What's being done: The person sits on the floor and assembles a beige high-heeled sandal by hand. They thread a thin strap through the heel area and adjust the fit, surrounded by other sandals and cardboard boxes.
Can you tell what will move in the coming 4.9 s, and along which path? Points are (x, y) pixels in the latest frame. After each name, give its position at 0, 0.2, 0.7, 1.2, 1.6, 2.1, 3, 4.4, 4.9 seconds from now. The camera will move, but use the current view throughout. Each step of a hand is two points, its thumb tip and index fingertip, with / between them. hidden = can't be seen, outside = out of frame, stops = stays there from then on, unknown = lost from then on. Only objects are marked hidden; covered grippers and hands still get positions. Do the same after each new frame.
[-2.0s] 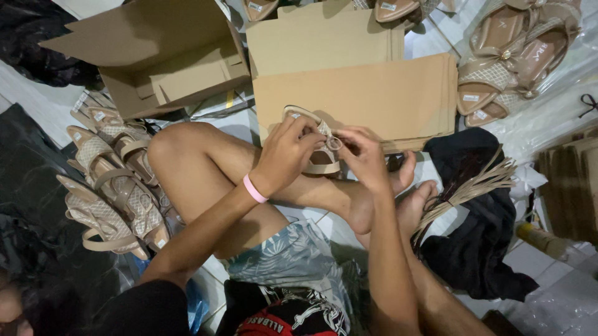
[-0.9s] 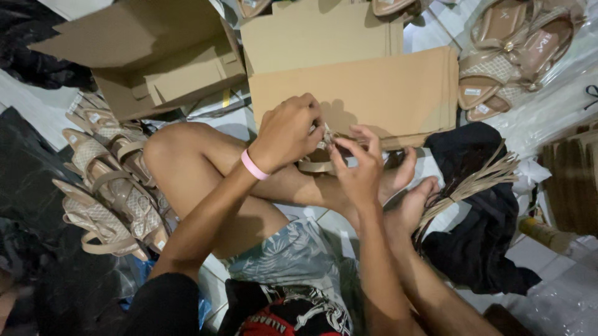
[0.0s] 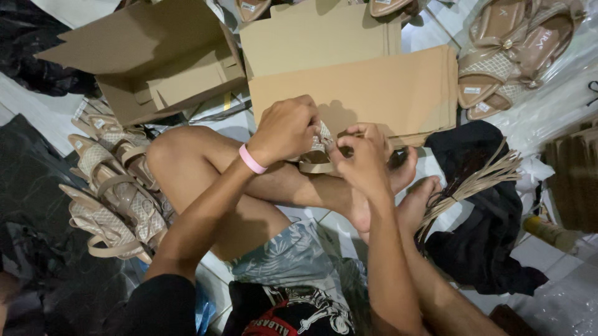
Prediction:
left hand: (311, 129)/(310, 129) (315, 126)/(313, 127) (314, 145)/(317, 137) (315, 138)/(322, 136) (316, 134)/(318, 132) (312, 141)/(308, 138) (317, 139)/(306, 128) (317, 124)/(314, 117) (315, 132)/(311, 124)
right hand: (332, 149)/(341, 146) (322, 151)/(330, 144) (329, 154)/(333, 148) (330, 149)/(334, 147) (331, 150)/(331, 147) (327, 149)/(333, 149) (329, 150)/(336, 150) (325, 147)/(326, 147) (321, 144)/(321, 146)

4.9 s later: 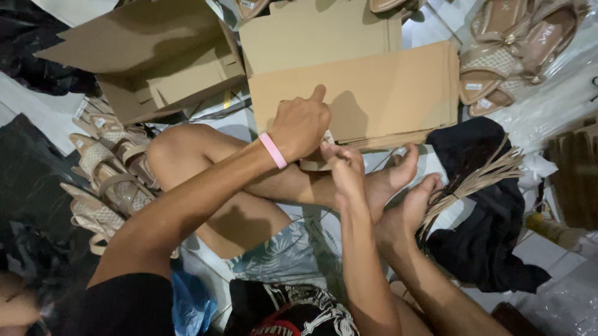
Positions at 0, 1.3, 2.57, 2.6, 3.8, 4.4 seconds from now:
left hand: (315, 129)/(311, 122) (293, 154)/(305, 144) (310, 143)/(312, 136) (309, 140)/(312, 135) (307, 142)/(308, 126) (313, 146)/(313, 136)
right hand: (322, 142)/(321, 144) (335, 151)/(338, 140) (329, 144)/(330, 139) (329, 144)/(329, 139) (327, 147)/(329, 137) (334, 146)/(331, 137)

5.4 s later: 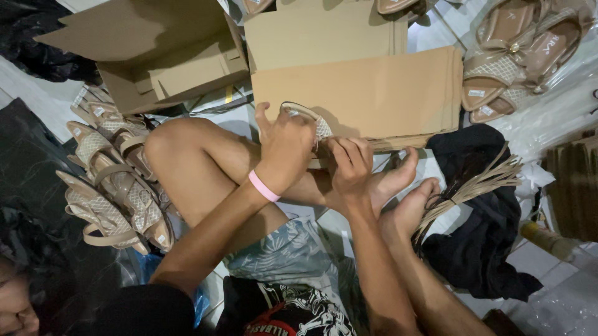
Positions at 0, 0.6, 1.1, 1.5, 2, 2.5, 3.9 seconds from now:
left hand: (305, 137)/(310, 135) (314, 136)/(312, 137) (309, 147)/(311, 138) (302, 136)/(307, 130) (322, 144)/(324, 128) (315, 129)/(310, 124) (318, 132)/(314, 126)

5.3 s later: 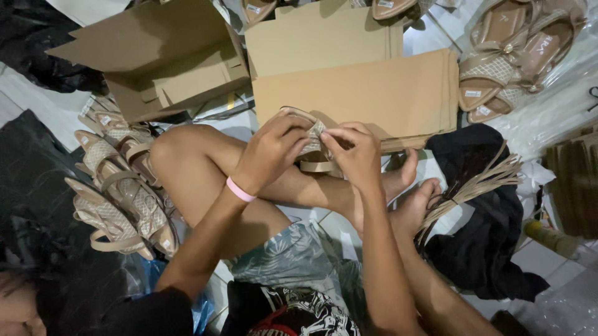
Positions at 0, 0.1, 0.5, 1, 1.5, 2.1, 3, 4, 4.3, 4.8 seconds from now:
left hand: (306, 140)/(306, 130) (306, 142)/(305, 130) (305, 145)/(300, 138) (301, 147)/(308, 138) (303, 144)/(302, 134) (309, 131)/(310, 133) (317, 125)/(314, 119) (313, 125)/(315, 118) (315, 119)/(315, 115) (320, 127)/(315, 118)
right hand: (326, 138)/(330, 131) (322, 136)/(326, 130) (328, 133)/(328, 129) (321, 146)/(323, 133) (322, 148)/(328, 134) (325, 150)/(331, 145) (319, 138)/(326, 132) (323, 146)/(330, 149) (320, 148)/(325, 154) (330, 139)/(336, 135)

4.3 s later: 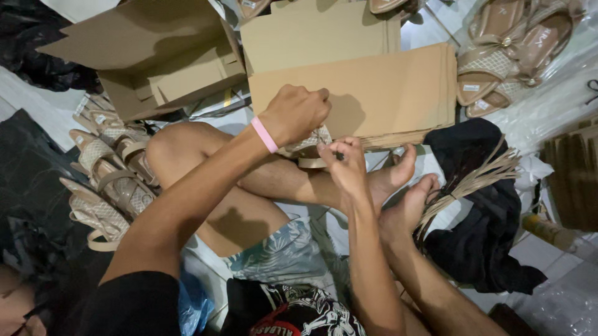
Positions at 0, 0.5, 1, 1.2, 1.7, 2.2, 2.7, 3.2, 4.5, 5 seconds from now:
left hand: (313, 115)/(312, 112) (317, 123)/(313, 115) (321, 125)/(314, 112) (321, 121)/(313, 110) (319, 121)/(313, 113) (316, 128)/(314, 117) (301, 144)/(302, 130) (303, 145)/(304, 121) (317, 141)/(319, 133) (306, 143)/(309, 111)
right hand: (318, 144)/(323, 151) (327, 136)/(334, 132) (317, 131)/(326, 127) (317, 133)/(326, 129) (321, 143)/(328, 141) (327, 144)/(329, 145) (332, 139)/(332, 134) (330, 132)/(330, 135) (333, 129)/(332, 135) (347, 132)/(341, 124)

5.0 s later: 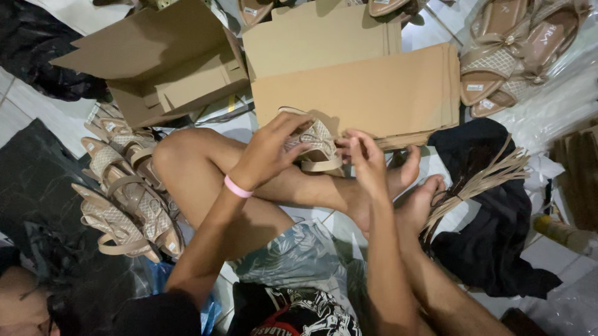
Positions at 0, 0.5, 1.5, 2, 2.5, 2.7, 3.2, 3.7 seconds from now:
beige woven high-heeled sandal: (312, 140) (313, 140) (309, 139) (309, 139) (312, 139) (313, 140) (306, 137) (310, 116)
left hand: (308, 146)/(311, 115) (303, 147)/(306, 134) (306, 138)/(307, 131) (305, 137)/(307, 130) (309, 165)/(304, 125) (305, 157)/(305, 125) (294, 143)/(280, 115) (294, 182)/(245, 117)
right hand: (350, 134)/(344, 127) (340, 150)/(343, 141) (319, 143)/(326, 135) (318, 142)/(325, 135) (320, 168)/(342, 138) (316, 172)/(339, 139) (339, 160)/(345, 139) (335, 145)/(351, 123)

